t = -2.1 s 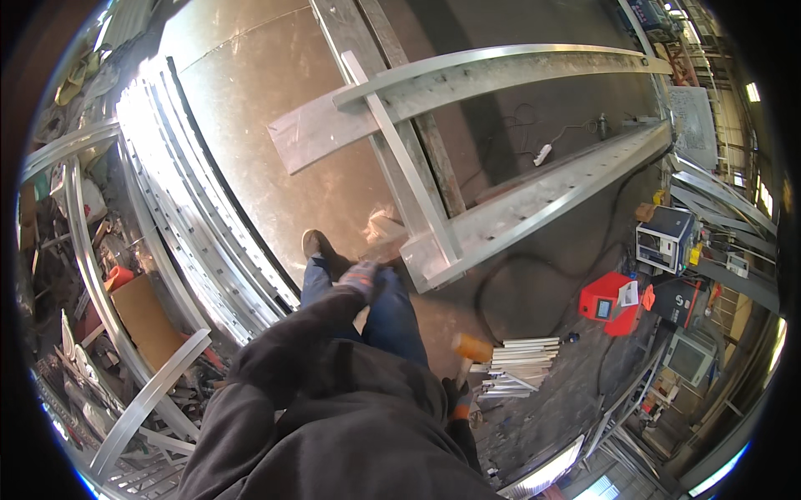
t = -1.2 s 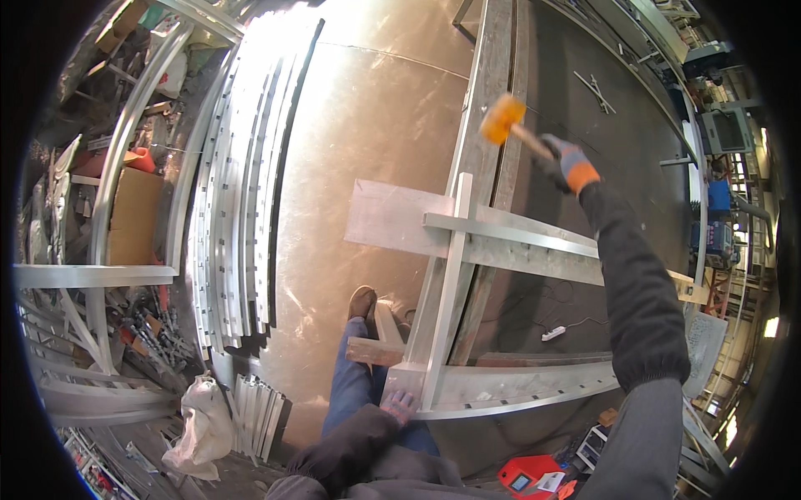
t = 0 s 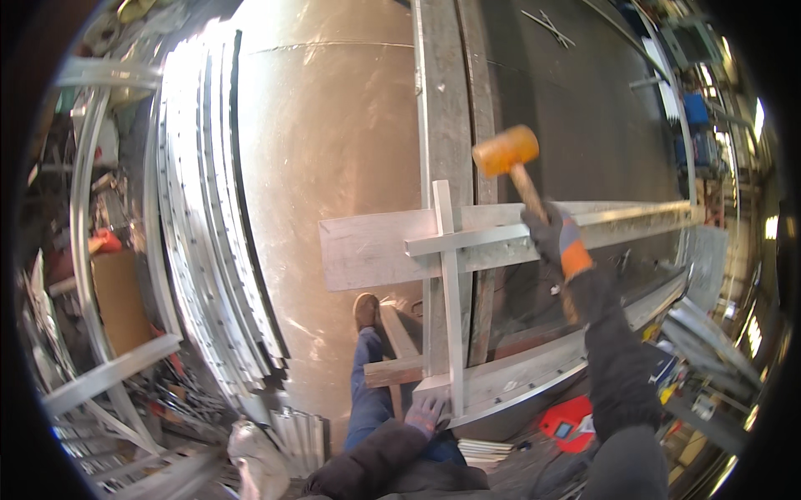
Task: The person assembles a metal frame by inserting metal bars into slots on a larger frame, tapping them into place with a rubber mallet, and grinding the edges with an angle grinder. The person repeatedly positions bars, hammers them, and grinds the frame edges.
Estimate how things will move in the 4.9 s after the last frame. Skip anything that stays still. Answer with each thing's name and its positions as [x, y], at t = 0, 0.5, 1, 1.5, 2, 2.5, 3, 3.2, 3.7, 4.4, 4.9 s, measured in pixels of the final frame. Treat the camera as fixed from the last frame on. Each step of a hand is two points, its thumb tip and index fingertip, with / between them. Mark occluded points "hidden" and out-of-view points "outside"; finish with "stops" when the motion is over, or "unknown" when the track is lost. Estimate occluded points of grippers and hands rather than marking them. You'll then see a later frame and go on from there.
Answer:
orange rubber mallet with wooden handle: [517, 171] [494, 376] [512, 193] [454, 52] [454, 36] [525, 163] [417, 389] [401, 404] [380, 372] [382, 399] [413, 390]
long metal rail with square slots: [569, 372] [569, 372] [569, 372] [569, 372] [569, 372] [569, 372] [569, 372] [569, 372] [569, 372] [533, 394] [531, 390]
short square metal bar: [452, 294] [452, 294] [452, 294] [452, 294] [452, 294] [452, 294] [452, 294] [452, 294] [423, 317] [421, 331] [424, 330]
left hand: [441, 417]/[442, 401] [399, 251]/[393, 221] [409, 241]/[414, 220] [417, 257]/[423, 235] [416, 271]/[422, 239] [409, 264]/[416, 233] [396, 244]/[403, 213] [405, 226]/[414, 199] [409, 322]/[422, 310] [414, 331]/[426, 319] [419, 334]/[433, 326]
right hand: [523, 215]/[529, 218] [477, 408]/[478, 408] [526, 249]/[532, 226] [489, 85]/[488, 79] [482, 80]/[479, 67] [527, 208]/[533, 208] [372, 413]/[388, 416] [360, 419]/[379, 424] [342, 408]/[357, 403] [351, 420]/[348, 425] [373, 414]/[381, 417]

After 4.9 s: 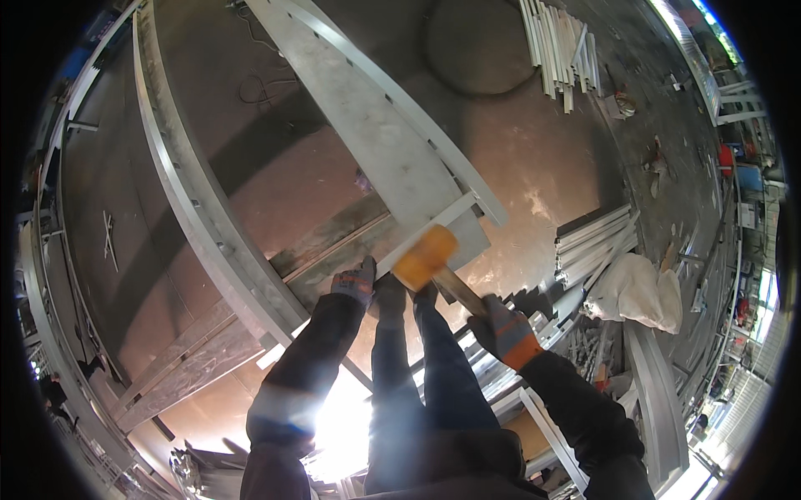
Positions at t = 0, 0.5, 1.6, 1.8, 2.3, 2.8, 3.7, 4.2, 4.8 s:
orange rubber mallet with wooden handle: [439, 274] [434, 226] [412, 260] [460, 222] [459, 238] [342, 226] [336, 216] [303, 185] [303, 185]
long metal rail with square slots: [388, 90] [408, 100] [409, 106] [414, 110] [409, 111] [381, 86] [428, 143] [390, 152] [367, 154]
long metal rail with square slots: [173, 187] [173, 187] [173, 187] [173, 187] [173, 187] [173, 187] [218, 264] [186, 286] [153, 323]
short square metal bar: [376, 272] [376, 275] [378, 279] [377, 285] [371, 292] [354, 322] [398, 332] [379, 354] [348, 392]
left hand: [384, 269]/[371, 256] [381, 285]/[367, 272] [380, 290]/[366, 279] [378, 297]/[363, 287] [381, 301]/[364, 291] [411, 299]/[397, 276] [412, 348]/[397, 334] [399, 363]/[384, 349] [380, 390]/[360, 380]
right hand: [475, 322]/[482, 302] [462, 269]/[470, 260] [458, 284]/[463, 271] [474, 267]/[484, 261] [465, 284]/[474, 278] [379, 236]/[369, 223] [509, 258]/[509, 277] [497, 263]/[493, 284] [482, 293]/[479, 318]

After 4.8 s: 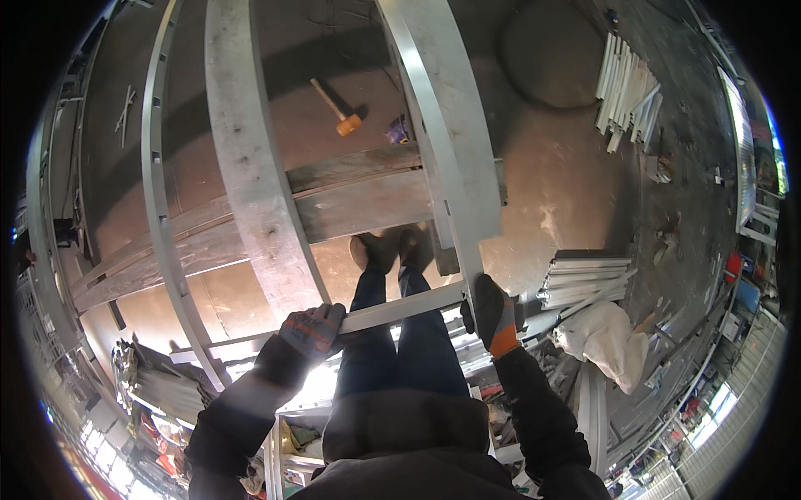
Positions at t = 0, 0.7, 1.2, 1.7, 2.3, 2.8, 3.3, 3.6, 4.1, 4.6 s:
long metal rail with square slots: [425, 106] [390, 65] [396, 72] [384, 84] [376, 83] [397, 87] [373, 82] [371, 59] outside [113, 287]
long metal rail with square slots: [154, 194] [152, 214] [145, 213] [148, 207] [128, 219] [164, 183] [201, 157] [196, 181] stops
short square metal bar: [325, 326] [292, 331] [265, 336] [248, 344] [216, 345] [244, 335] [274, 320] stops
left hand: [352, 334]/[336, 319] [347, 319]/[334, 298] [334, 318]/[321, 299] [314, 329]/[302, 314] [291, 336]/[276, 319] [282, 325]/[278, 316] [330, 313]/[320, 295] [339, 221]/[350, 211] [354, 136]/[340, 130] [270, 402]/[256, 398]
right hand: [481, 277]/[469, 299] [468, 271]/[464, 292] [463, 269]/[459, 294] [452, 278]/[436, 308] [439, 286]/[430, 317] [470, 279]/[467, 302] [444, 369]/[444, 365] [442, 418]/[450, 405] [467, 353]/[468, 337] [276, 376]/[246, 348]

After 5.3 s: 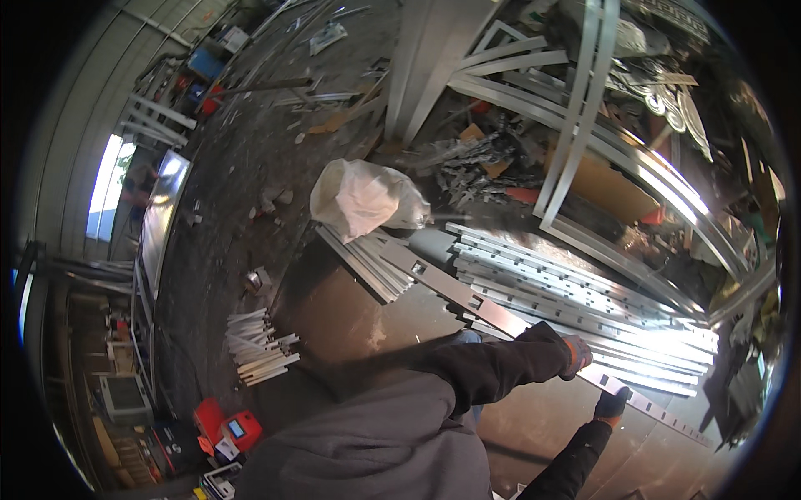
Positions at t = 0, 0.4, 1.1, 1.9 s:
long metal rail with square slots: [563, 357] [584, 359] [639, 326] hidden
left hand: [572, 370]/[577, 364] [558, 350]/[564, 343] [542, 283]/[551, 266] outside
right hand: [623, 387]/[612, 377] [601, 362]/[608, 364] [420, 436]/[421, 432] [418, 435]/[419, 434]

